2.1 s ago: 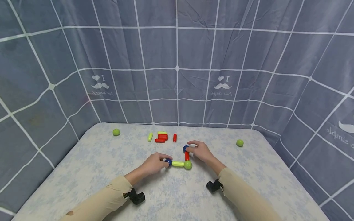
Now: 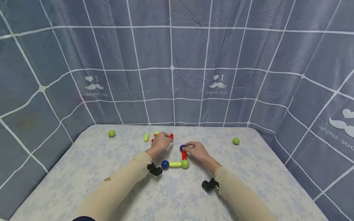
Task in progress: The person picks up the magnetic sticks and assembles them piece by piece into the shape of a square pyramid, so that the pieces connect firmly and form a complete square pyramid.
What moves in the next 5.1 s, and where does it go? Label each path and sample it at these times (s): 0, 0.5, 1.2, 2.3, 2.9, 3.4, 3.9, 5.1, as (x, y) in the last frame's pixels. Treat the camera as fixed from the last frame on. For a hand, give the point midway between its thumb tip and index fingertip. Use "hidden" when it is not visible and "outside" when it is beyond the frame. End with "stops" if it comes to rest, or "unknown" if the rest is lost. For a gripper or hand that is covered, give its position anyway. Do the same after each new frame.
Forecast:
red magnetic stick: (171, 137) (172, 137) (174, 139) (175, 148) stops
left hand: (169, 139) (169, 140) (169, 143) (171, 149) (171, 148) (163, 146) (142, 141) (108, 131)

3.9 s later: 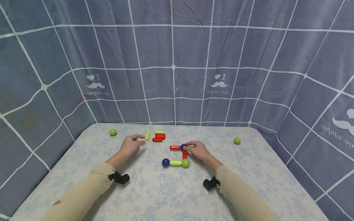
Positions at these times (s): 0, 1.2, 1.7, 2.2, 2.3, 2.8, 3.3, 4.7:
green magnetic ball: (113, 132) (113, 132) (114, 132) (117, 133) (118, 133) (132, 134) (148, 139) (166, 148)
left hand: (143, 140) (110, 130) (110, 132) (115, 133) (116, 133) (130, 134) (146, 139) (166, 148)

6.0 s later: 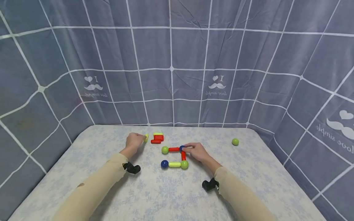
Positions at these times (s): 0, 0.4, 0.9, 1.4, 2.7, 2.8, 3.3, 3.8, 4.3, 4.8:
yellow-green magnetic stick: (146, 138) (146, 138) (147, 140) (147, 141) (161, 154) (161, 154) (163, 156) (162, 157) (164, 155) (165, 155)
left hand: (143, 138) (142, 140) (143, 142) (143, 142) (158, 155) (158, 155) (159, 157) (159, 158) (161, 157) (163, 158)

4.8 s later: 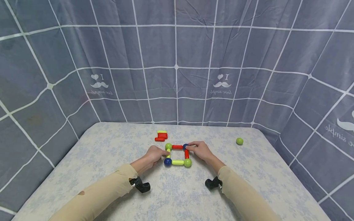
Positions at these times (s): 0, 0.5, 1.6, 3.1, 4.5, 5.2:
red magnetic stick: (160, 139) (160, 139) (160, 140) (161, 141) (168, 153) (168, 156)
left hand: (166, 156) (166, 158) (157, 140) (157, 144) (166, 154) (167, 157)

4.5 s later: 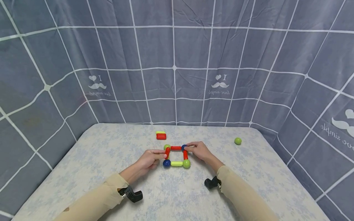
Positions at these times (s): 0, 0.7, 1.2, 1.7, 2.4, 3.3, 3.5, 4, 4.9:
magnetic stick and ball assembly: (182, 161) (182, 161) (182, 161) (178, 162) (172, 160) stops
red magnetic stick: (176, 148) (176, 148) (176, 148) (179, 149) (187, 156) stops
green magnetic ball: (166, 147) (166, 147) (167, 148) (171, 146) (186, 148) stops
yellow-green magnetic stick: hidden hidden hidden (168, 152) (177, 149) stops
red magnetic stick: (167, 153) (167, 156) (167, 156) (164, 152) (169, 143) stops
left hand: (165, 154) (166, 158) (167, 162) (162, 157) (166, 147) (166, 147) (165, 146) (163, 140) (159, 137)
right hand: (183, 147) (183, 148) (183, 147) (185, 150) (187, 166) (184, 148) (184, 149) (185, 151) (182, 146)

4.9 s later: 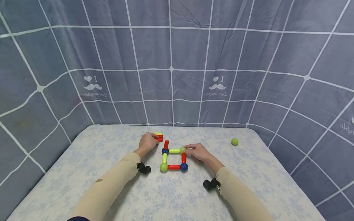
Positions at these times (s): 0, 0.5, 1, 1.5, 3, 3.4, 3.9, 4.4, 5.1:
red magnetic stick: (159, 139) (158, 140) (158, 141) (157, 146) (166, 159) (168, 159) (167, 160) (166, 160) (162, 160)
left hand: (156, 141) (156, 142) (155, 143) (155, 147) (165, 160) (166, 160) (165, 161) (166, 161) (163, 160)

